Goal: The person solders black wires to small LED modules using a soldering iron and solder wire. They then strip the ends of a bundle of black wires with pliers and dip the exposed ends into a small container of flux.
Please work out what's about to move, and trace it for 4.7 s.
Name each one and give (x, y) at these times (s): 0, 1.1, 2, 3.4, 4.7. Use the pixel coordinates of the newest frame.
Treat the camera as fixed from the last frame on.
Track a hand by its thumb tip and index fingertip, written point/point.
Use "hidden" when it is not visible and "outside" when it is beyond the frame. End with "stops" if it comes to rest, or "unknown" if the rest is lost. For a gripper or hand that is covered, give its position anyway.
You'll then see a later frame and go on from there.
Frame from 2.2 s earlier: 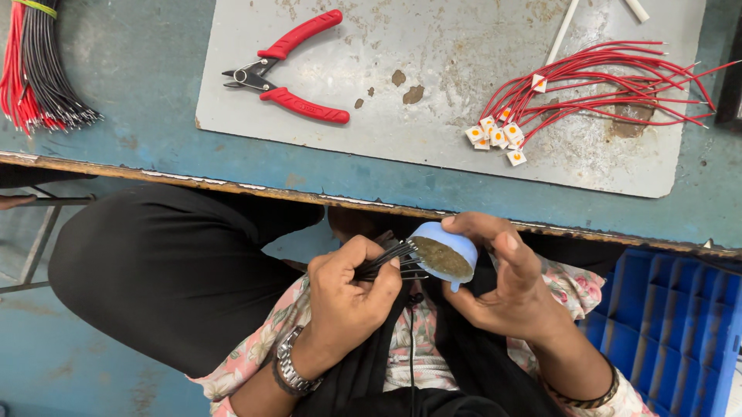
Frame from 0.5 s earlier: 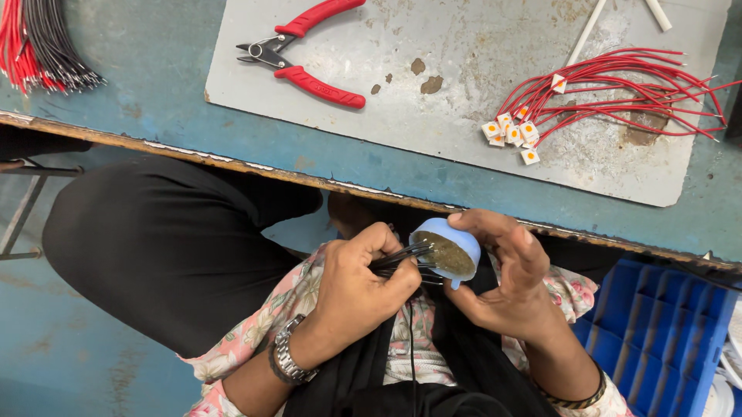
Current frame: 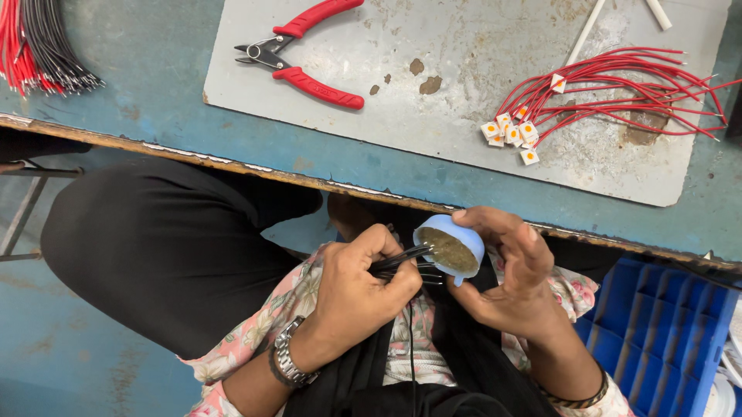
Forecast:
bundle of short black wires: (394, 262) (386, 255) (391, 259) (380, 247) (376, 248)
small blue flux cup: (449, 247) (445, 248) (440, 251) (469, 243) (450, 246)
left hand: (411, 261)/(393, 268) (407, 252)/(391, 237) (411, 256)/(397, 239) (400, 253)/(393, 257) (404, 245)/(393, 240)
right hand: (448, 268)/(525, 227) (444, 271)/(520, 228) (441, 278)/(514, 233) (467, 268)/(577, 212) (450, 271)/(550, 230)

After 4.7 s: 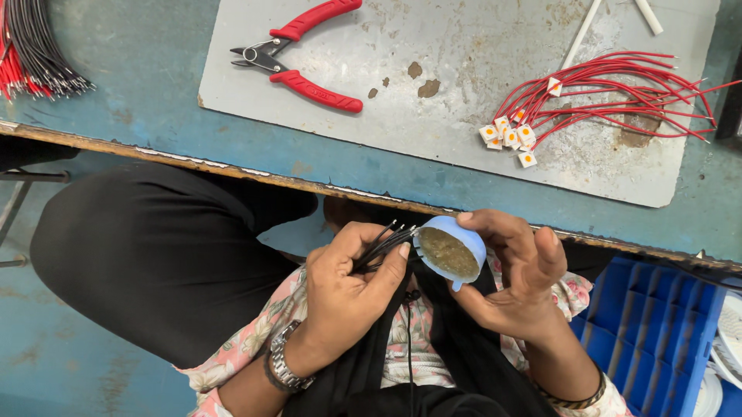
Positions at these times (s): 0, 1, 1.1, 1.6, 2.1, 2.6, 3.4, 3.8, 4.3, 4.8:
bundle of short black wires: (376, 251) (383, 259) (379, 258) (380, 258) (356, 240) (356, 87) (407, 137) (370, 122) (353, 137) (356, 133)
small blue flux cup: (450, 249) (452, 247) (454, 246) (455, 248) (469, 244) outside outside stops
single LED module with red wire: hidden hidden hidden hidden hidden hidden hidden (462, 131) (439, 134) (434, 140)
left hand: (404, 248)/(393, 243) (406, 254)/(397, 244) (403, 253)/(394, 244) (405, 254)/(394, 244) (370, 244)/(368, 245) (363, 115)/(330, 93) (428, 182)/(430, 159) (412, 164)/(413, 137) (398, 165)/(402, 146) (406, 186)/(415, 141)
right hand: (449, 273)/(549, 232) (449, 272)/(554, 223) (451, 270)/(558, 221) (452, 273)/(558, 222) (467, 269)/(594, 214) (637, 22)/outside (531, 165)/(540, 117) (465, 137)/(476, 84) (448, 145)/(462, 83) (442, 151)/(485, 70)

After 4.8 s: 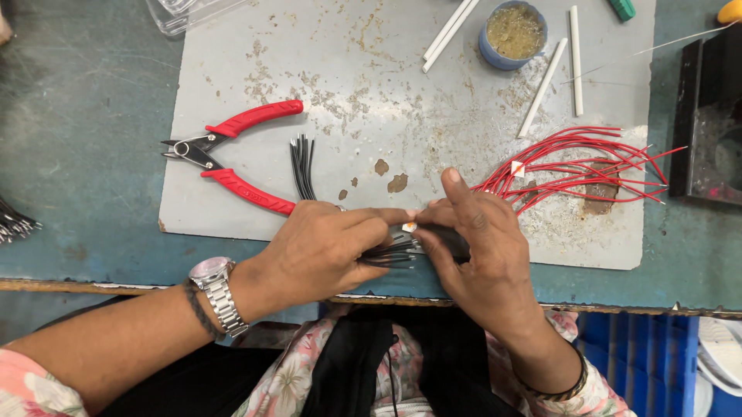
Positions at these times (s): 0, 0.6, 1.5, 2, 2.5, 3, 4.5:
bundle of short black wires: (330, 226) (321, 217) (323, 219) (319, 214) (319, 216) (327, 216) (329, 219)
bunch of red-wired LED modules: (554, 174) (554, 174) (554, 174) (554, 174) (554, 174) (534, 181) (534, 210)
blue-handled soldering iron: hidden hidden hidden hidden hidden (643, 149) outside
left hand: (387, 270)/(390, 229) (378, 262)/(388, 228) (374, 262)/(379, 231) (370, 261)/(376, 230) (373, 262)/(376, 232) (380, 263)/(391, 224) (389, 264)/(395, 222)
right hand: (418, 231)/(450, 169) (487, 247)/(567, 194) outside outside outside (619, 147)/(635, 141) outside

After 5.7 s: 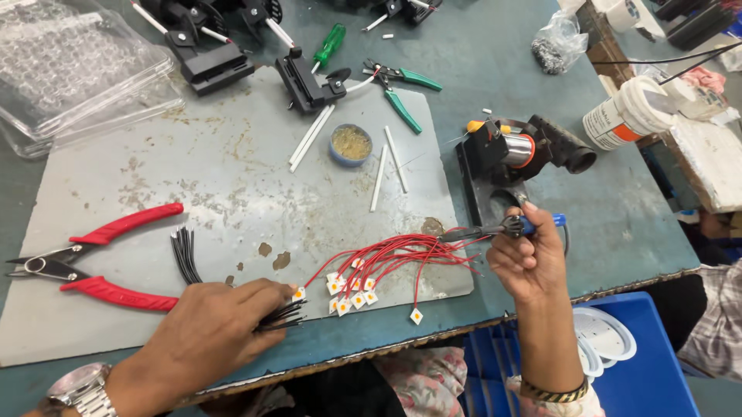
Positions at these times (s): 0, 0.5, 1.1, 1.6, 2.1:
blue-handled soldering iron: (518, 226) (500, 271) (432, 303) (426, 300) (429, 295)
right hand: (530, 207)/(518, 216) (531, 267)/(508, 270) (400, 298)/(404, 290) (388, 297)/(392, 292) (400, 292)/(398, 278)

